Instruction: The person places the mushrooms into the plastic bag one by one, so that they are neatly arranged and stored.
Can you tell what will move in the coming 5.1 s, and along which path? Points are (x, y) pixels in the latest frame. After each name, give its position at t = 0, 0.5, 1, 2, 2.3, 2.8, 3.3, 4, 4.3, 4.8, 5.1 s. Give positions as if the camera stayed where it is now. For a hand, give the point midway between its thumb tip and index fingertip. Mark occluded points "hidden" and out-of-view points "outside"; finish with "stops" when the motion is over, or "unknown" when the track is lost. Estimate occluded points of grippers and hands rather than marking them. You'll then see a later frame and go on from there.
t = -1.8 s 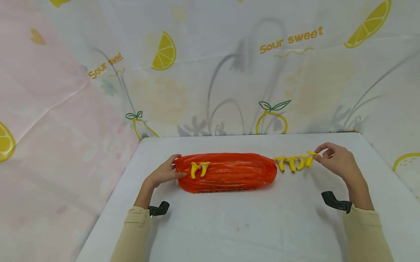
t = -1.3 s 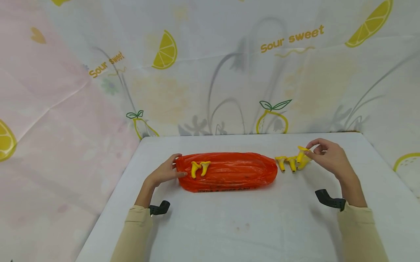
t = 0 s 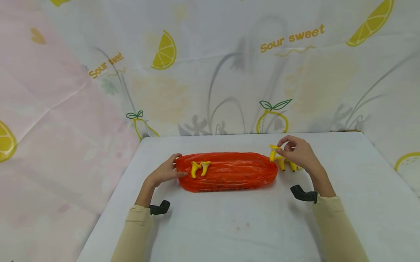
yellow mushroom: (273, 152) (262, 154) (250, 156) (228, 162) (222, 164) (216, 167) stops
right hand: (276, 149) (264, 150) (252, 152) (227, 159) (221, 161) (215, 163) (213, 164) (219, 162) (228, 160) (242, 157) (251, 155)

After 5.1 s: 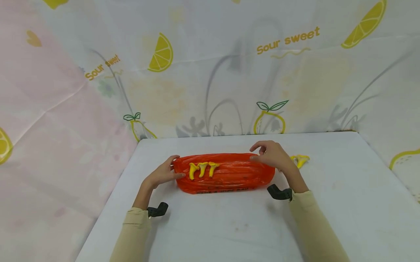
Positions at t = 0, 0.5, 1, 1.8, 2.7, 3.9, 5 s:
yellow mushroom: (301, 161) (301, 161) (301, 161) (301, 161) (301, 161) (302, 162) (295, 152)
right hand: (249, 156) (261, 154) (274, 155) (288, 156) (297, 158) (304, 160) (299, 150)

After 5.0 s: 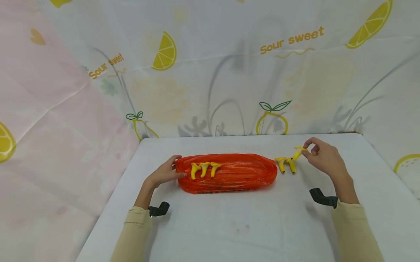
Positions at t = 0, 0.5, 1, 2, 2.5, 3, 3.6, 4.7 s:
yellow mushroom: (299, 152) (283, 151) (270, 152) (245, 158) (236, 161) (227, 166) (225, 167) (224, 168)
right hand: (302, 151) (287, 150) (273, 151) (247, 155) (237, 159) (228, 163) (224, 165) (236, 160)

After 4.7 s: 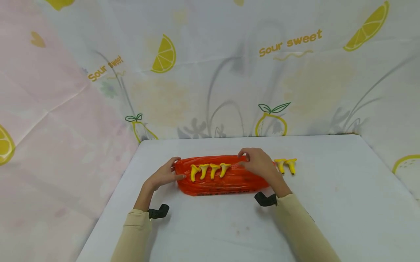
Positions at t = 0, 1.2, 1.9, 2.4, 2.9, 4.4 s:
yellow mushroom: (291, 165) (291, 165) (291, 165) (292, 165) (293, 166) (271, 156)
right hand: (235, 162) (273, 156) (285, 162) (291, 163) (295, 164) (273, 154)

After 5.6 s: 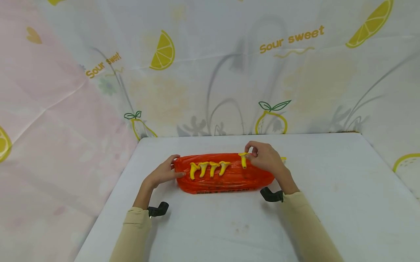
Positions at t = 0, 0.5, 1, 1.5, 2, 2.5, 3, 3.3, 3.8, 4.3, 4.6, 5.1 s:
yellow mushroom: (243, 159) (237, 163) (235, 167) stops
right hand: (244, 156) (236, 160) (235, 164) (233, 165) (246, 157) (263, 152) (272, 154) (275, 157) (278, 160) (279, 160) (281, 161) (283, 155)

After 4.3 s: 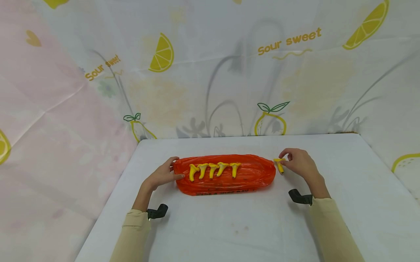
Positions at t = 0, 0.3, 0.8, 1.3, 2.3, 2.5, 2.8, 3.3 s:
yellow mushroom: (280, 164) (278, 164) (281, 159) (275, 155) (252, 158) (248, 161) (245, 163) (244, 167)
right hand: (278, 161) (280, 162) (282, 156) (276, 153) (253, 156) (250, 158) (246, 162) (244, 165)

